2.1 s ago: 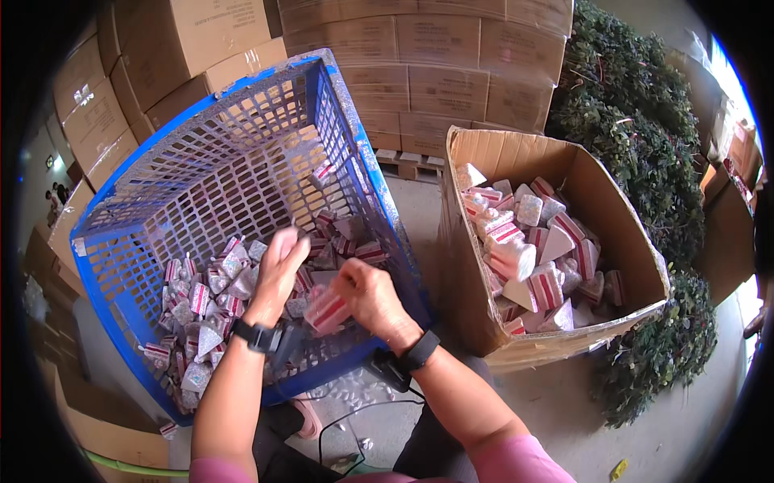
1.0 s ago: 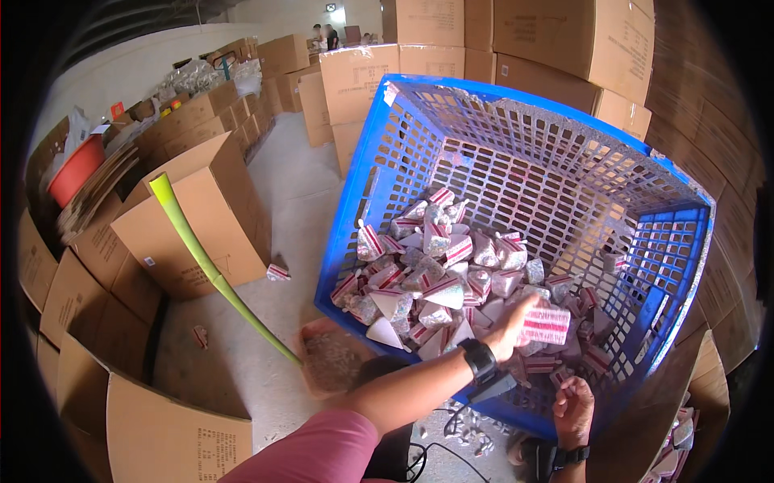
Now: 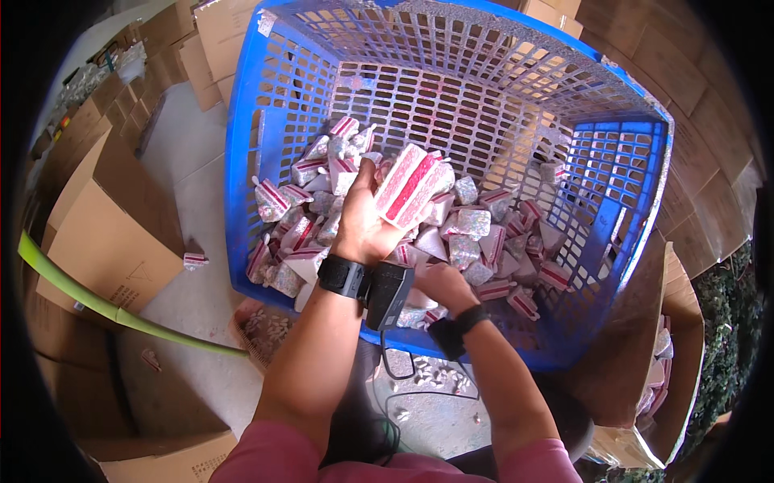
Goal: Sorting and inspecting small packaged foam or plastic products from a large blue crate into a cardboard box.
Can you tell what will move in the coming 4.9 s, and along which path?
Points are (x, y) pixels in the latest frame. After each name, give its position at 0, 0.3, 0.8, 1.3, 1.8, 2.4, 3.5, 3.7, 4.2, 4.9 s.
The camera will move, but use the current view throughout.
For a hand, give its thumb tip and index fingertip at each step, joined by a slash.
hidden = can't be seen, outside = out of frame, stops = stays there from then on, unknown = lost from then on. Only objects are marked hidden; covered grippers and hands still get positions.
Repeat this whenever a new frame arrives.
pink striped foam cake slice: (411, 186) (458, 288) (468, 338) (459, 308) (450, 275) (424, 246) (493, 288) (501, 295) (680, 381) hidden
pink striped foam cake slice: (420, 296) (522, 264) (521, 290) (523, 332) (480, 204) (437, 158) (524, 209) (512, 224) (706, 338) (697, 333)
pink striped foam cake slice: hidden hidden hidden hidden hidden hidden hidden (466, 350) (486, 338) (516, 317)
left hand: (362, 163)/(406, 157) (479, 239)/(478, 221) (504, 319)/(496, 279) (497, 343)/(500, 309) (469, 239)/(453, 203) (443, 198)/(416, 176) (520, 244)/(492, 205) (518, 252)/(512, 243) (697, 328)/(685, 298) (519, 283)/(517, 298)
right hand: (406, 279)/(429, 279) (533, 267)/(523, 267) (557, 282)/(548, 282) (559, 323)/(557, 349) (478, 317)/(478, 307) (368, 320)/(366, 315) (483, 321)/(483, 313) (491, 355)/(490, 356) (525, 355)/(526, 337) (551, 315)/(543, 320)

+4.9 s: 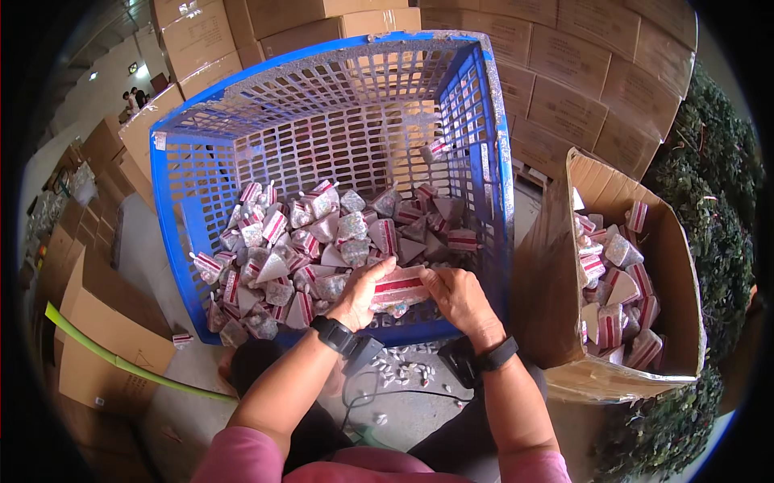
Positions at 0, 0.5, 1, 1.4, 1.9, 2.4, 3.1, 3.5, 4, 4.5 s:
pink striped foam cake slice: (399, 287) (432, 221) hidden hidden hidden hidden hidden hidden hidden hidden
pink striped foam cake slice: hidden hidden (212, 340) (248, 331) (224, 295) (365, 318) (299, 311) (263, 331) (276, 334) (288, 345)
left hand: (388, 257)/(402, 271) (419, 196)/(445, 200) (413, 234)/(404, 212) (230, 315)/(240, 317) (233, 307)/(228, 296) (363, 319)/(371, 297) (281, 285)/(302, 289) (251, 314)/(259, 323) (262, 314)/(273, 320) (281, 315)/(286, 316)
right hand: (425, 273)/(432, 281) (462, 243)/(455, 265) (422, 296)/(424, 281) (425, 316)/(426, 307) (402, 322)/(404, 314) (392, 297)/(397, 310) (417, 274)/(416, 289) (390, 306)/(395, 319) (381, 320)/(387, 329) (381, 327)/(385, 332)

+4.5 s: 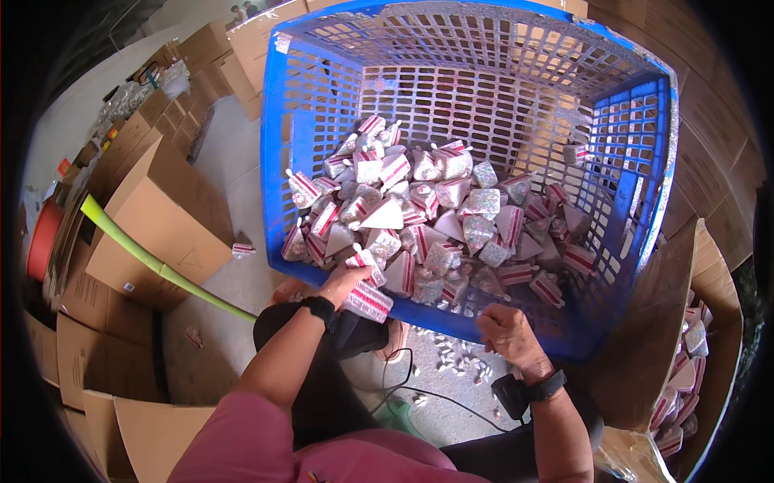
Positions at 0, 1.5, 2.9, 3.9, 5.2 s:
pink striped foam cake slice: (368, 302) (422, 382) hidden hidden hidden
pink striped foam cake slice: (366, 266) (471, 342) hidden hidden hidden
pink striped foam cake slice: hidden hidden (386, 220) (476, 253) (645, 280)
left hand: (369, 267)/(372, 269) (455, 367)/(485, 333) (392, 246)/(393, 209) (452, 234)/(478, 229) (649, 220)/(662, 245)
right hand: (481, 322)/(481, 327) (529, 313)/(529, 348) (503, 302)/(496, 300) (504, 287)/(499, 306) (523, 290)/(514, 288)

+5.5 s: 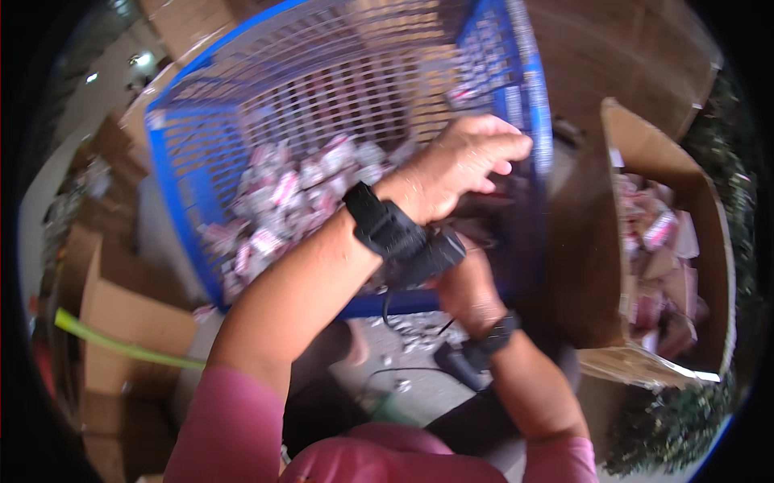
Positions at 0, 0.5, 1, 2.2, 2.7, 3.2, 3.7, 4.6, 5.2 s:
pink striped foam cake slice: hidden (324, 275) (344, 259) (336, 308) (335, 310) (381, 352) hidden hidden (411, 353)
pink striped foam cake slice: hidden hidden hidden (326, 271) (345, 281) (396, 320) (370, 318) (346, 274) (359, 314)
left hand: (522, 142)/(520, 139) (321, 256)/(292, 247) (342, 290)/(333, 242) (338, 282)/(308, 262) (340, 282)/(332, 267) (393, 322)/(391, 309) (368, 295)/(371, 297) (333, 238)/(345, 239) (366, 280)/(368, 260)
right hand: (445, 230)/(433, 237) (435, 240)/(427, 255) (406, 245)/(407, 270) (438, 231)/(438, 229) (408, 268)/(410, 267) (396, 298)/(403, 296) (403, 324)/(410, 326) (409, 386)/(417, 387) (419, 358)/(432, 360)

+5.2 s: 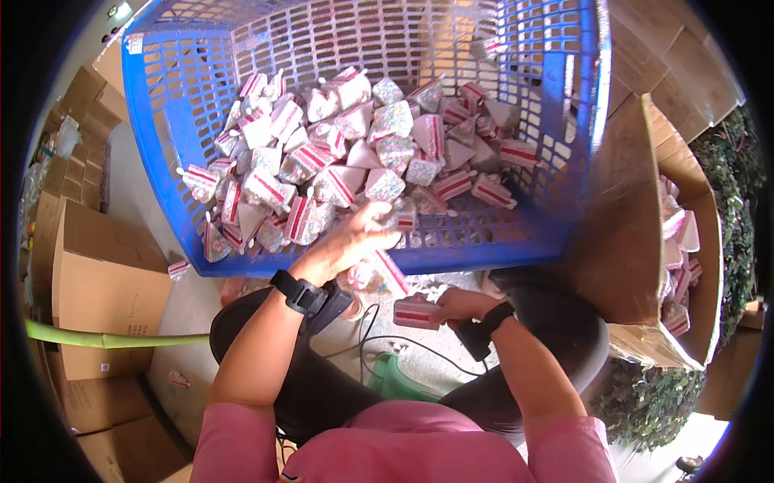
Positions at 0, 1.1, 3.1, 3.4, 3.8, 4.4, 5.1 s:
pink striped foam cake slice: (417, 314) (427, 259) hidden hidden hidden hidden hidden
pink striped foam cake slice: (380, 275) (381, 300) hidden hidden hidden hidden hidden
pink striped foam cake slice: hidden hidden (380, 190) (409, 204) (414, 203) (661, 197) (661, 314)
left hand: (393, 236)/(389, 212) (388, 253)/(411, 274) (363, 172)/(374, 167) (406, 189)/(421, 166) (400, 171)/(419, 173) (647, 102)/(627, 103) (348, 202)/(341, 216)
right hand: (431, 321)/(443, 323) (469, 254)/(482, 282) (503, 189)/(493, 203) (468, 211)/(464, 245) (515, 188)/(512, 202) (494, 202)/(485, 207) (462, 212)/(458, 227)

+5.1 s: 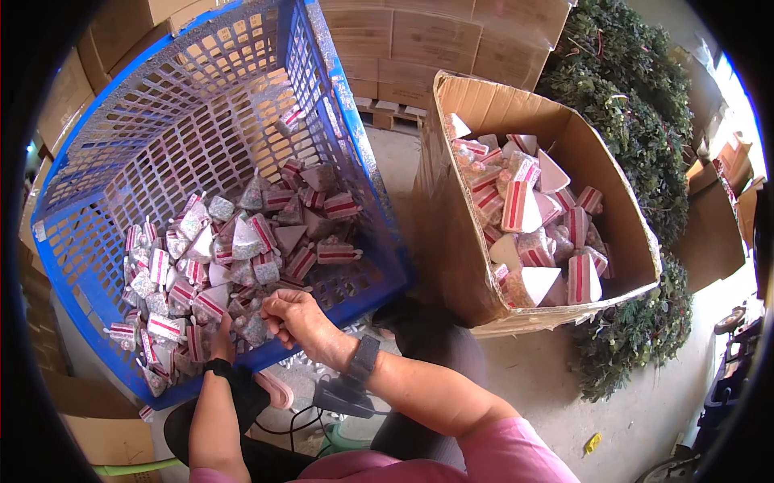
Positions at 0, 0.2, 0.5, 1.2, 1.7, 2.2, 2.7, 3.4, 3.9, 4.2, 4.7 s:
pink striped foam cake slice: (250, 328) (250, 328) (257, 318) (248, 319) (238, 321) (576, 183) (597, 219) stops
pink striped foam cake slice: hidden hidden hidden hidden hidden hidden (260, 306) (242, 285) (250, 301) (240, 292) (500, 198)
left hand: (225, 316)/(230, 328) (235, 320)/(237, 324) (257, 318)/(245, 313) (272, 330)/(245, 297) (224, 312)/(213, 294) (388, 135)/(375, 125) (271, 314)/(259, 298) (232, 289)/(244, 279) (221, 285)/(246, 280) (214, 270)/(242, 272) (290, 228)/(285, 210)
right hand: (265, 301)/(266, 315) (257, 306)/(253, 313) (269, 296)/(265, 304) (257, 330)/(261, 321) (254, 272)/(256, 296) (299, 264)/(291, 270) (292, 259)/(283, 274) (265, 299)/(277, 319) (266, 331)/(280, 329) (270, 340)/(275, 335) (287, 333)/(287, 325)

